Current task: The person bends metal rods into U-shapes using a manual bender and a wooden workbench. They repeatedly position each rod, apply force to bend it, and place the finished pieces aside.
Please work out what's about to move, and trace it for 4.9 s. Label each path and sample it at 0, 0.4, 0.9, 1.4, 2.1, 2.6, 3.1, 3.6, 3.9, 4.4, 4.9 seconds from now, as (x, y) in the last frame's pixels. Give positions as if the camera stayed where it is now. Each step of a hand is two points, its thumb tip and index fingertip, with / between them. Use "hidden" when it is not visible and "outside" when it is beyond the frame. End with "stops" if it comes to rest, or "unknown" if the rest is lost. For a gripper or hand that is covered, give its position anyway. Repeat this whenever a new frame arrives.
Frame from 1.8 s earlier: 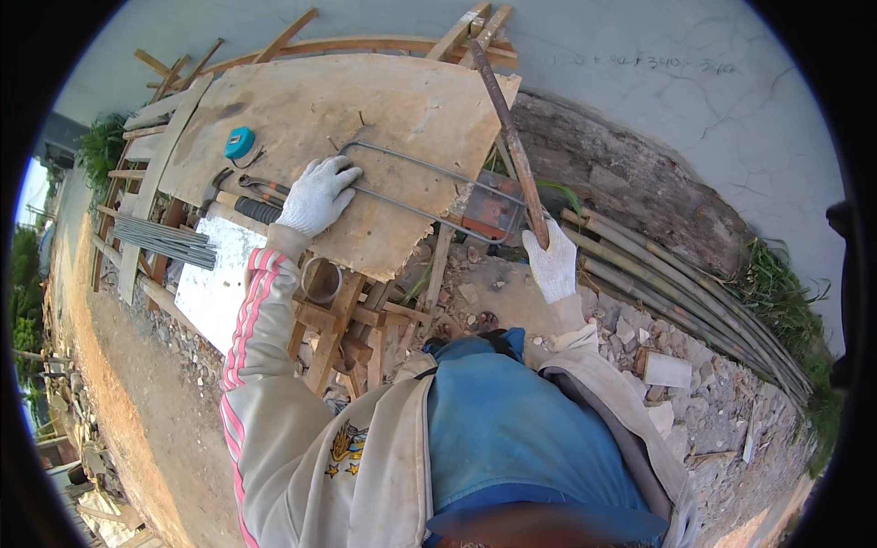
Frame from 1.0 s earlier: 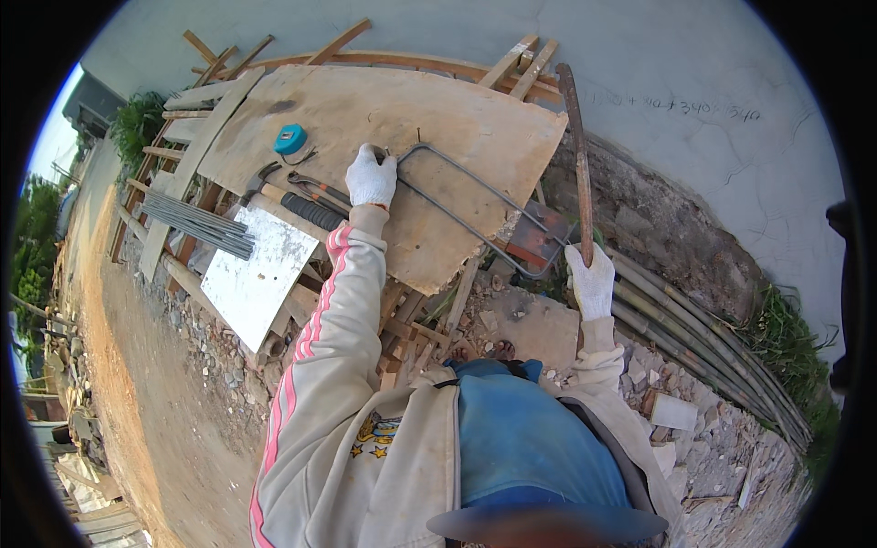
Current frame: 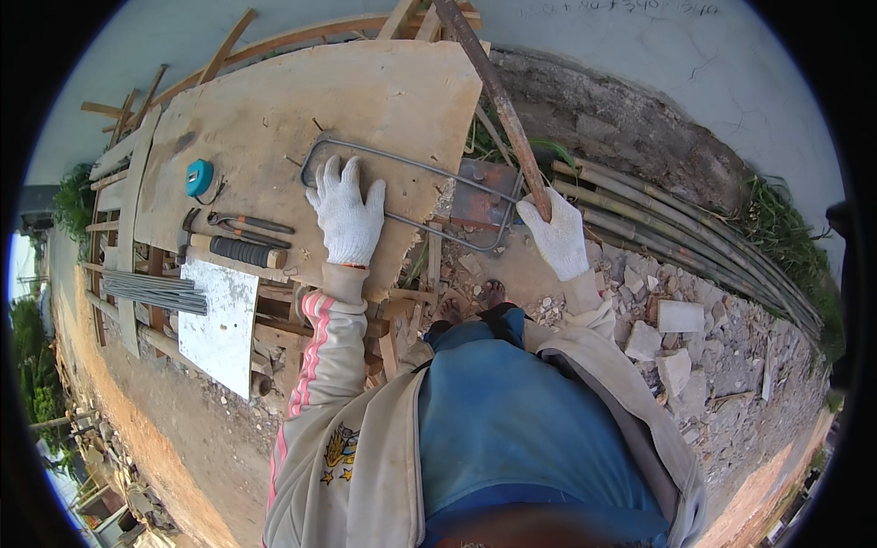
bent steel rod loop: (414, 192) (411, 187) (412, 181) (415, 177) (404, 172) (403, 180) stops
rusty rebar bending bar: (522, 151) (516, 144) (512, 135) (521, 132) (506, 152) (575, 186) (572, 176) (594, 190) (592, 174) (591, 152) (582, 162)
left hand: (379, 184)/(353, 162) (384, 163)/(348, 147) (398, 154)/(356, 143) (405, 144)/(355, 139) (401, 128)/(353, 113) (391, 135)/(333, 128) (391, 134)/(336, 127) (388, 131)/(339, 120) stops
right hand: (521, 205)/(534, 204) (515, 201)/(528, 199) (520, 198)/(529, 195) (520, 192)/(533, 192) (507, 194)/(516, 192) (632, 236)/(643, 228) (638, 203)/(651, 194) (642, 209)/(658, 206) (638, 174)/(649, 167) (631, 145)/(640, 136) (627, 149)/(640, 145)

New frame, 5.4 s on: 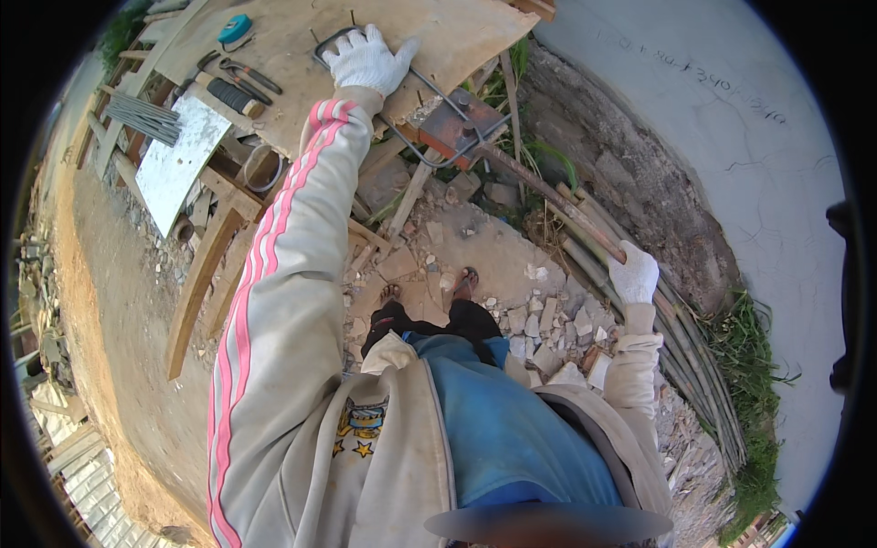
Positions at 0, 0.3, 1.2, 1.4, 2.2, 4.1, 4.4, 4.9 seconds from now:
bent steel rod loop: (408, 99) (416, 96) (428, 87) (427, 85) (436, 81) (419, 84) (418, 80) (428, 79)
rusty rebar bending bar: (569, 208) (564, 235) (517, 268) (519, 286) (466, 320) (388, 283) (368, 264) (373, 269)
left hand: (413, 44)/(368, 27) (422, 45)/(381, 26) (442, 50)/(407, 27) (437, 49)/(403, 28) (461, 68)/(447, 46) (452, 74)/(445, 38) (456, 74)/(448, 38) (460, 68)/(447, 48)
right hand: (608, 252)/(618, 255) (586, 292)/(597, 299) (499, 359)/(514, 369) (507, 409)/(512, 413) (422, 441)/(432, 439) (301, 371)/(292, 379) (266, 344)/(261, 348) (289, 337)/(287, 346)

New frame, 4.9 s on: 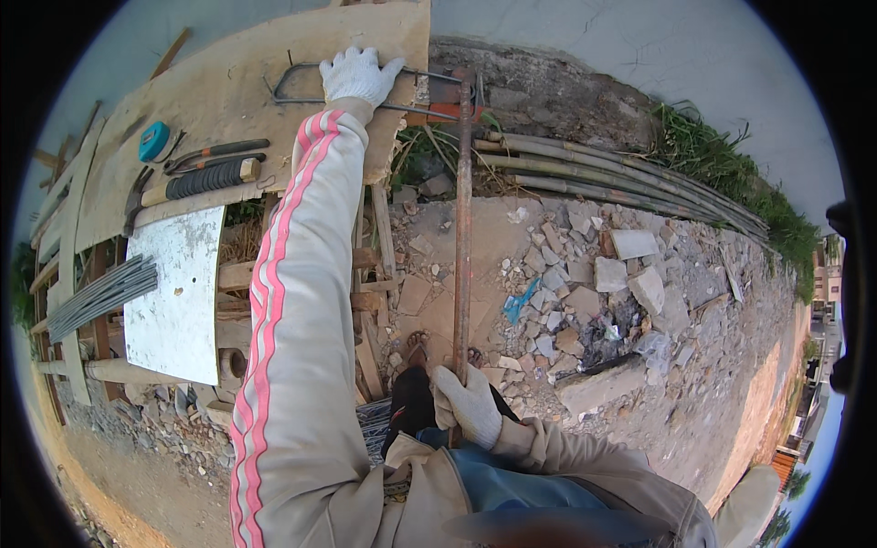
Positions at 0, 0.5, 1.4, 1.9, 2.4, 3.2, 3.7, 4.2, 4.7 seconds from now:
bent steel rod loop: (373, 89) (378, 92) (457, 187) (477, 184) (476, 163) (454, 166) (453, 182) (444, 188) (433, 182)
rusty rebar bending bar: (463, 247) (565, 169) (547, 137) (548, 97) (555, 67) (533, 57) (487, 79) (459, 77) (447, 74)
left hand: (400, 63)/(371, 58) (380, 75)/(367, 67) (453, 188)/(442, 181) (498, 224)/(488, 214) (441, 262)/(409, 248) (394, 241)/(399, 242) (405, 280)/(403, 281) (397, 294)/(388, 290) (394, 293)/(383, 286)
right hand: (433, 372)/(434, 385) (494, 341)/(496, 341) (538, 131)/(529, 164) (547, 125)/(536, 125) (543, 108)/(529, 103) (531, 98)/(518, 96) (483, 100)/(487, 103) (461, 97)/(468, 99) (450, 89)/(458, 87)

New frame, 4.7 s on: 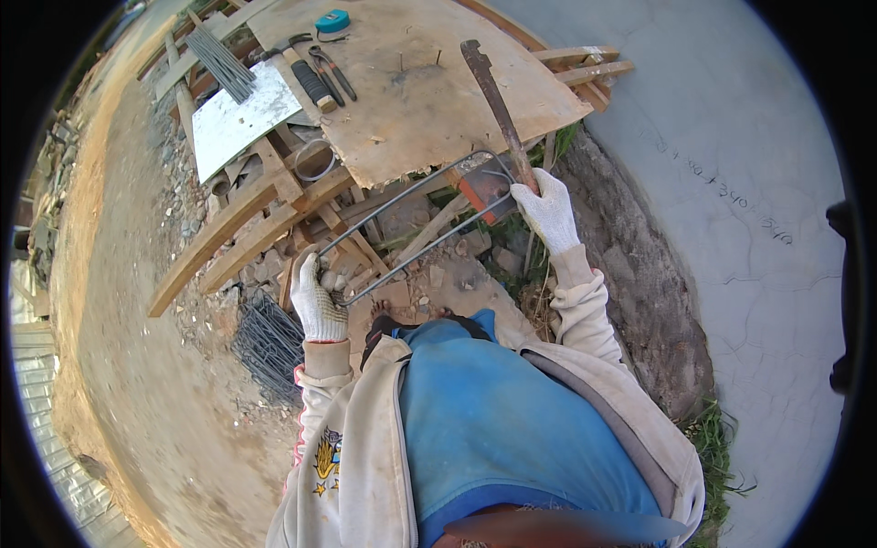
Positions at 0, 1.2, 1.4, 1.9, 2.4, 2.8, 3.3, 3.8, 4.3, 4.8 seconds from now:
rusty rebar bending bar: (528, 175) (523, 183) (523, 184) (527, 192) (534, 188) (533, 187) (534, 192) (533, 179) (539, 187) (537, 195)
left hand: (310, 256)/(314, 246) (306, 251)/(323, 260) (304, 238)/(317, 251) (306, 230)/(318, 244) (319, 271)/(336, 282) (313, 254)/(331, 265) (309, 222)/(322, 236) (320, 248)/(334, 258) (318, 246)/(328, 254) (318, 237)/(325, 251)
right hand: (513, 187)/(527, 194) (513, 198)/(528, 203) (512, 204)/(531, 210) (515, 209)/(534, 214) (521, 205)/(533, 206) (518, 206)/(535, 207) (517, 213)/(535, 218) (520, 193)/(523, 196) (523, 211)/(530, 218) (520, 213)/(530, 217)

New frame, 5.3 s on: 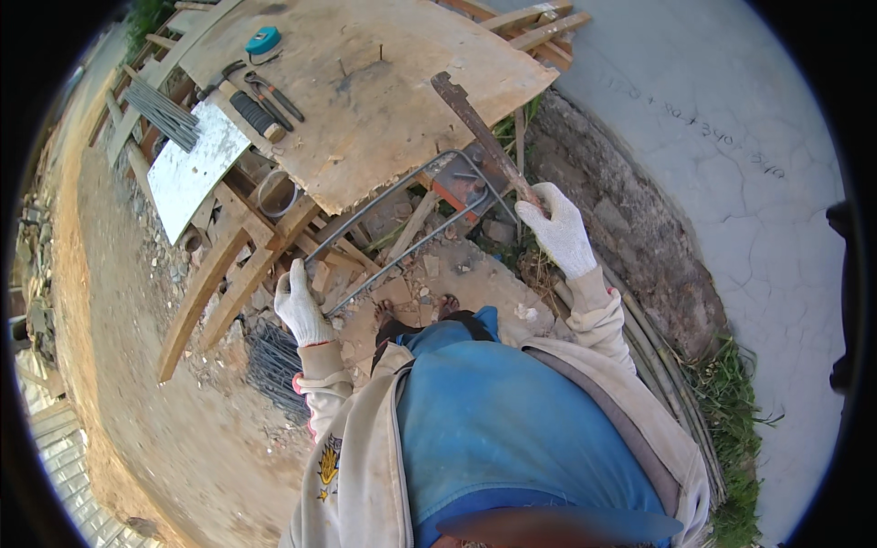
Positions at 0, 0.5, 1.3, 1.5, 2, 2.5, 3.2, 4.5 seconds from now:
rusty rebar bending bar: (514, 178) (577, 226) (614, 217) (614, 207) (612, 211) (619, 209) (591, 285) (558, 322)
left hand: (294, 260)/(305, 270) (295, 258)/(303, 266) (296, 256)/(303, 263) (297, 256)/(302, 263) (295, 255)/(307, 262) (297, 247)/(307, 253) (308, 241)/(318, 249) (334, 233)/(346, 246)
right hand: (519, 207)/(533, 201) (583, 263)/(589, 261) (609, 226)/(634, 225) (609, 218)/(636, 214) (604, 220)/(631, 217) (606, 219)/(633, 218) (570, 277)/(598, 296) (549, 408)/(557, 415)

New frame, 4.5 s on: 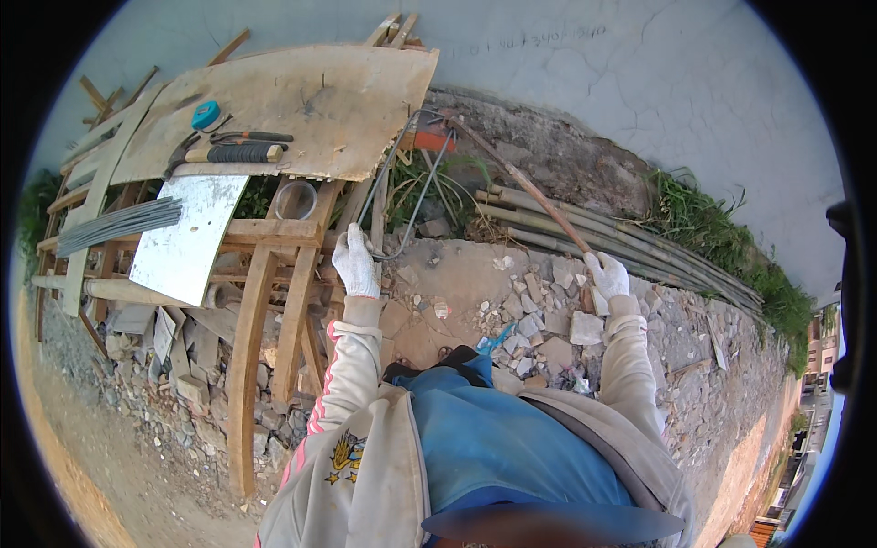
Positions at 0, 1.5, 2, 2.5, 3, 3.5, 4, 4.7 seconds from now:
rusty rebar bending bar: (541, 200) (533, 220) (526, 228) (516, 253) (502, 236) (480, 236) (442, 250) (485, 229)
left hand: (352, 224)/(365, 234) (365, 221)/(374, 237) (362, 224)/(372, 236) (346, 218)/(357, 230) (348, 227)/(358, 241) (357, 232)/(365, 245) (364, 233)/(372, 247) (379, 224)/(391, 234)
right hand: (585, 256)/(593, 264) (573, 294)/(585, 303) (562, 303)/(573, 315) (540, 310)/(543, 298) (538, 318)/(537, 336) (504, 347)/(500, 368) (431, 355)/(418, 379) (489, 347)/(498, 346)

